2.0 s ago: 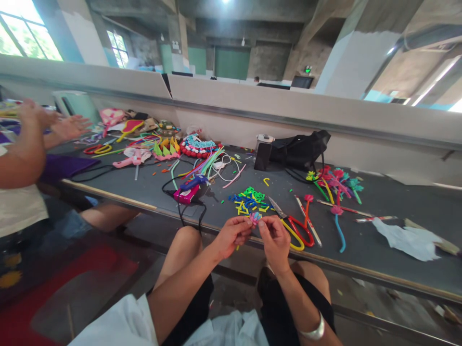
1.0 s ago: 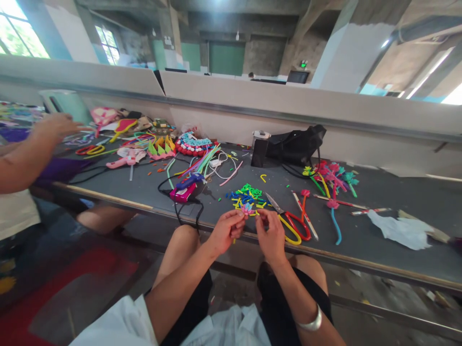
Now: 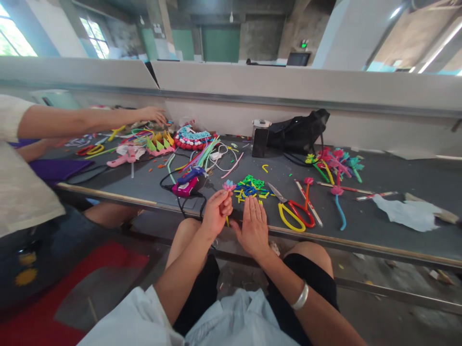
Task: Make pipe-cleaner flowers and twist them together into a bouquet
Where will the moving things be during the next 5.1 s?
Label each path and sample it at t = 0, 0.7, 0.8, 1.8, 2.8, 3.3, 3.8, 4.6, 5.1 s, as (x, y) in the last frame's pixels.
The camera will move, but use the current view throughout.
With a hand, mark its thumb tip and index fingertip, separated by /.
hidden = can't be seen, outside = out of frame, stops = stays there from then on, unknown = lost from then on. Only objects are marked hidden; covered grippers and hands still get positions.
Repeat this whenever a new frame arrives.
pink and blue pipe-cleaner flower with yellow stem: (229, 188) (228, 187) (228, 188) (230, 189) (230, 190) (224, 187) (197, 201) (201, 202) (202, 201)
left hand: (230, 193)/(231, 196) (228, 192)/(230, 195) (228, 192)/(230, 195) (230, 193)/(231, 196) (230, 193)/(231, 196) (225, 190)/(225, 194) (203, 210)/(199, 211) (207, 210)/(202, 210) (207, 210)/(205, 206)
right hand: (233, 220)/(245, 198) (230, 224)/(246, 200) (237, 220)/(244, 207) (241, 230)/(234, 215) (277, 204)/(244, 198) (298, 203)/(257, 198) (366, 249)/(321, 214) (287, 250)/(311, 222) (288, 243)/(304, 220)

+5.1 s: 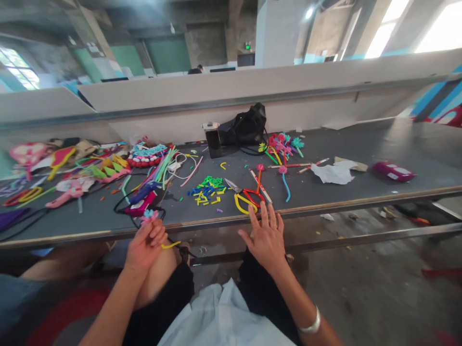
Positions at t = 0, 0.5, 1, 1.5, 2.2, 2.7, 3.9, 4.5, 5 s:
pink and blue pipe-cleaner flower with yellow stem: (150, 218) (182, 193) (197, 178) (202, 183) (204, 186) stops
left hand: (157, 225)/(156, 222) (182, 197)/(184, 201) (197, 181)/(201, 186) (201, 185)/(204, 191) (202, 186)/(206, 193) stops
right hand: (241, 231)/(250, 206) (235, 207)/(235, 196) (212, 179)/(212, 176) (209, 185)/(206, 184) (209, 188)/(207, 187) (212, 186)/(211, 191) stops

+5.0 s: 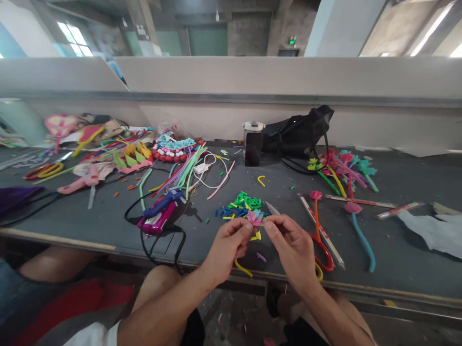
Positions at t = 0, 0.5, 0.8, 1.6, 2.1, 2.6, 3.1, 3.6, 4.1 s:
pink and blue pipe-cleaner flower with yellow stem: (255, 220) (255, 221) (256, 222) (261, 226) (255, 223) (253, 220) (256, 223) (261, 230) (259, 226)
left hand: (255, 224)/(256, 232) (255, 225)/(255, 232) (256, 226)/(257, 229) (260, 233)/(263, 236) (256, 226)/(256, 236) (253, 223)/(256, 234) (257, 227)/(258, 237) (262, 230)/(262, 243) (259, 229)/(258, 237)
right hand: (267, 224)/(263, 225) (264, 229)/(259, 227) (262, 232)/(258, 231) (268, 230)/(265, 235) (271, 225)/(265, 225) (263, 228)/(259, 224) (268, 227)/(265, 228) (271, 229)/(269, 238) (269, 227)/(267, 232)

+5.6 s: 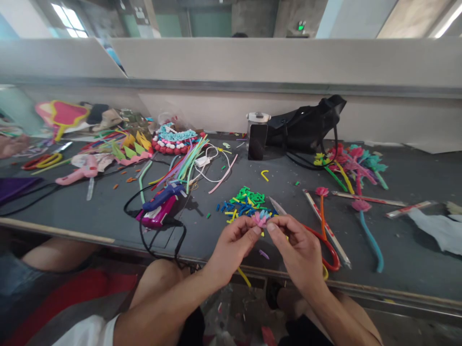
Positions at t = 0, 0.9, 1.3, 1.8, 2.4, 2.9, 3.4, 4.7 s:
left hand: (263, 226)/(258, 234) (261, 225)/(260, 234) (265, 229)/(263, 240) stops
right hand: (271, 225)/(267, 228) (269, 226)/(265, 224) (271, 225)/(268, 232) (272, 226)/(270, 237) (271, 225)/(268, 231) stops

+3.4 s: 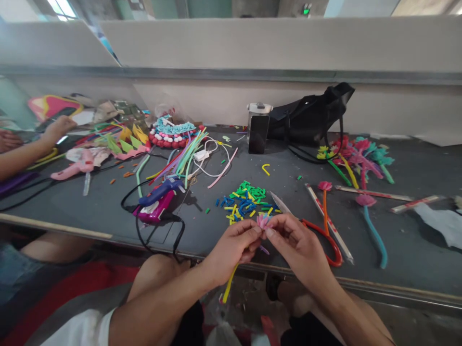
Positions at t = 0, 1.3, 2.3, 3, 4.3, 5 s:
right hand: (267, 229)/(265, 229) (270, 224)/(266, 227) (273, 222)/(270, 221) (275, 225)/(272, 233) (277, 229)/(276, 240) (275, 222)/(272, 223)

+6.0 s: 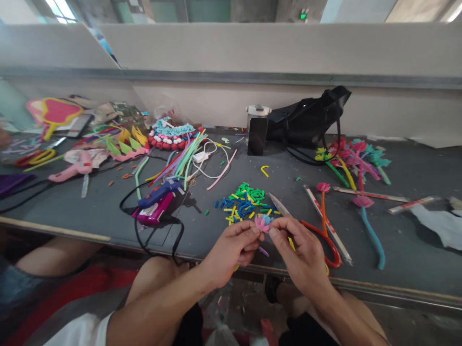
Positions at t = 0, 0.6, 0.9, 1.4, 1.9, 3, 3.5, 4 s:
pink and blue pipe-cleaner flower with yellow stem: (263, 225) (259, 220) (260, 220) (261, 223) (261, 223) (274, 309) outside outside
left hand: (263, 227)/(262, 240) (259, 224)/(260, 234) (259, 225)/(260, 235) (262, 228)/(261, 239) (262, 229)/(261, 240) outside outside outside
right hand: (273, 229)/(269, 236) (277, 224)/(273, 224) (273, 225)/(270, 225) (270, 228)/(269, 227) (270, 227)/(269, 228) (280, 310)/(273, 299) outside outside

